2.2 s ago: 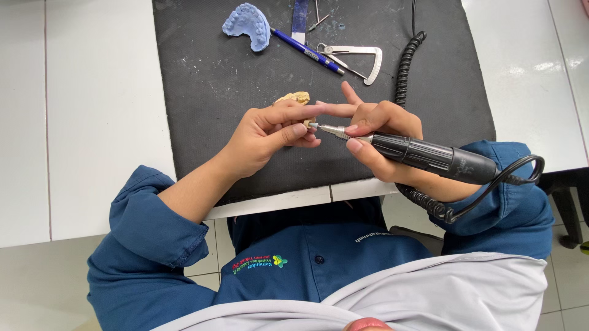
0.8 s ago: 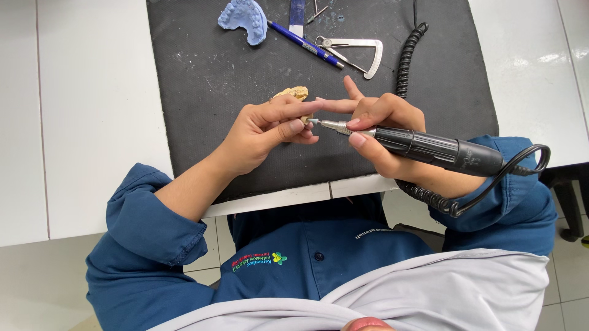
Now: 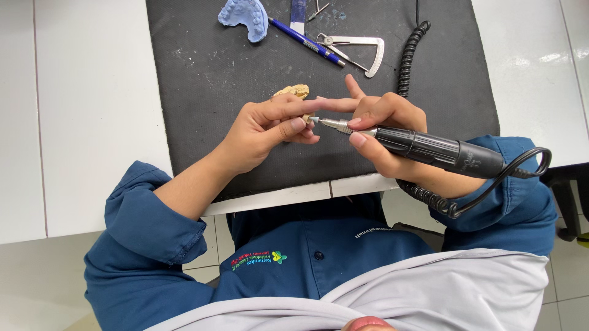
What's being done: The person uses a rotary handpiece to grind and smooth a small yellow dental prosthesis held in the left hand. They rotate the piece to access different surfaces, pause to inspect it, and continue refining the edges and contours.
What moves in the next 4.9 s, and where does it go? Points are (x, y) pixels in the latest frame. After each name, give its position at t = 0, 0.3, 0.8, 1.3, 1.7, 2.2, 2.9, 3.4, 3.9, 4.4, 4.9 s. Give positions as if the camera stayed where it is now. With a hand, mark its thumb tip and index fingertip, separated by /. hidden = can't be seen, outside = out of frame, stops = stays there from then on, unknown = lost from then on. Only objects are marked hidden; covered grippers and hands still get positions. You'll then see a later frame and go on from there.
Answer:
black rotary handpiece: (423, 147) (423, 148) (425, 147) (420, 153) (416, 157) stops

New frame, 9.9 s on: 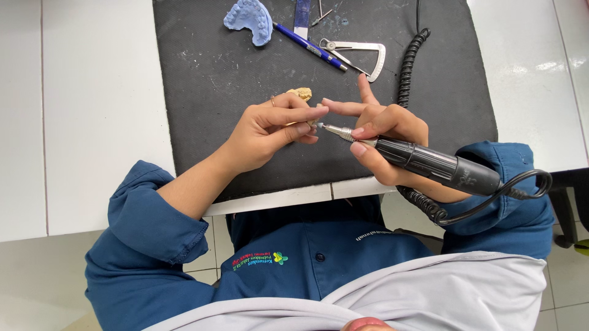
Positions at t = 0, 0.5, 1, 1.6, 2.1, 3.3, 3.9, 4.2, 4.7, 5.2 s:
black rotary handpiece: (421, 160) (416, 167) (418, 166) (419, 164) (420, 164) (428, 147) (424, 156) (423, 164) (415, 172) (413, 172)
small yellow dental prosthesis: (313, 123) (314, 125) (313, 125) (314, 125) (314, 126) (259, 82) (290, 102) (303, 133) (305, 138) (305, 139)
left hand: (306, 129)/(323, 114) (306, 131)/(323, 116) (306, 131)/(322, 116) (306, 130)/(323, 115) (307, 131)/(323, 116) (256, 96)/(270, 85) (288, 104)/(297, 96) (298, 127)/(313, 124) (303, 130)/(314, 129) (303, 130)/(314, 130)
right hand: (356, 138)/(364, 135) (354, 147)/(360, 143) (355, 145)/(362, 141) (355, 143)/(363, 140) (356, 144)/(364, 141) (372, 127)/(378, 120) (369, 136)/(376, 122) (365, 145)/(370, 136) (352, 153)/(359, 147) (350, 152)/(357, 146)

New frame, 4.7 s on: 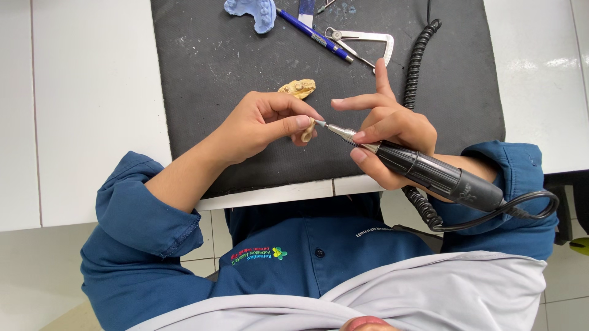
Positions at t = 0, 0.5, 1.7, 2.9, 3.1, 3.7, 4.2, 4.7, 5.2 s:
black rotary handpiece: (423, 169) (421, 169) (425, 171) (420, 171) (418, 172) (421, 173) (417, 176) (417, 179) (412, 184)
small yellow dental prosthesis: (308, 130) (308, 131) (313, 122) (313, 121) (313, 121) (312, 129) (311, 131) (314, 130) (320, 121)

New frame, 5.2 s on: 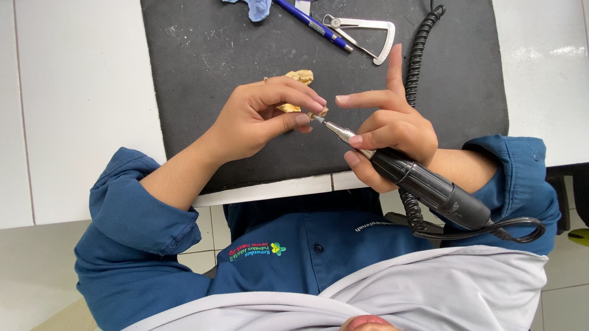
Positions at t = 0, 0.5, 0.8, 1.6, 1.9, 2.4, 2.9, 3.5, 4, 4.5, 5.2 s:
black rotary handpiece: (414, 178) (412, 180) (420, 180) (412, 180) (410, 179) (414, 176) (410, 181) (427, 174) (436, 110) stops
small yellow dental prosthesis: (318, 113) (319, 111) (314, 116) (312, 120) (313, 121) (313, 120) (311, 120) (311, 115) (281, 79) (289, 77) (290, 77)
left hand: (305, 119)/(318, 108) (304, 118)/(317, 111) (303, 116)/(317, 109) (306, 121)/(319, 113) (307, 123)/(320, 115) (306, 119)/(319, 114) (305, 117)/(318, 112) (304, 118)/(315, 108) (281, 68)/(279, 64) (295, 73)/(283, 73) (294, 74)/(277, 79)
right hand: (352, 146)/(358, 143) (353, 149)/(360, 146) (360, 150)/(369, 145) (352, 149)/(359, 146) (351, 148)/(358, 145) (352, 145)/(360, 142) (350, 150)/(359, 147) (367, 145)/(374, 138) (374, 88)/(382, 80) stops

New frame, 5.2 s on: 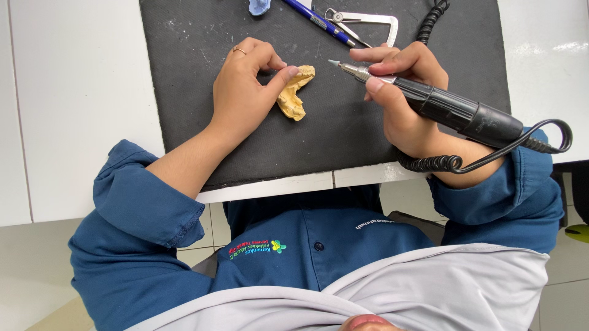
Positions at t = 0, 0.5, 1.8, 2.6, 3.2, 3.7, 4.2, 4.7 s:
black rotary handpiece: (436, 103) (437, 104) (438, 105) (434, 104) (432, 105) (431, 143) (423, 168) (430, 166)
small yellow dental prosthesis: (291, 74) (292, 74) (293, 75) (287, 66) (291, 60) (313, 89) stops
left hand: (296, 71)/(278, 76) (294, 70)/(275, 78) (292, 74)/(291, 73) (284, 67)/(286, 61) (287, 62)/(286, 58) (306, 94)/(314, 85) (301, 92)/(315, 62) (304, 98)/(312, 79)
right hand: (375, 83)/(383, 76) (376, 83)/(384, 76) (376, 85)/(382, 77) (373, 84)/(380, 76) (371, 84)/(378, 77) (368, 119)/(378, 105) (363, 140)/(373, 135) (370, 133)/(381, 128)

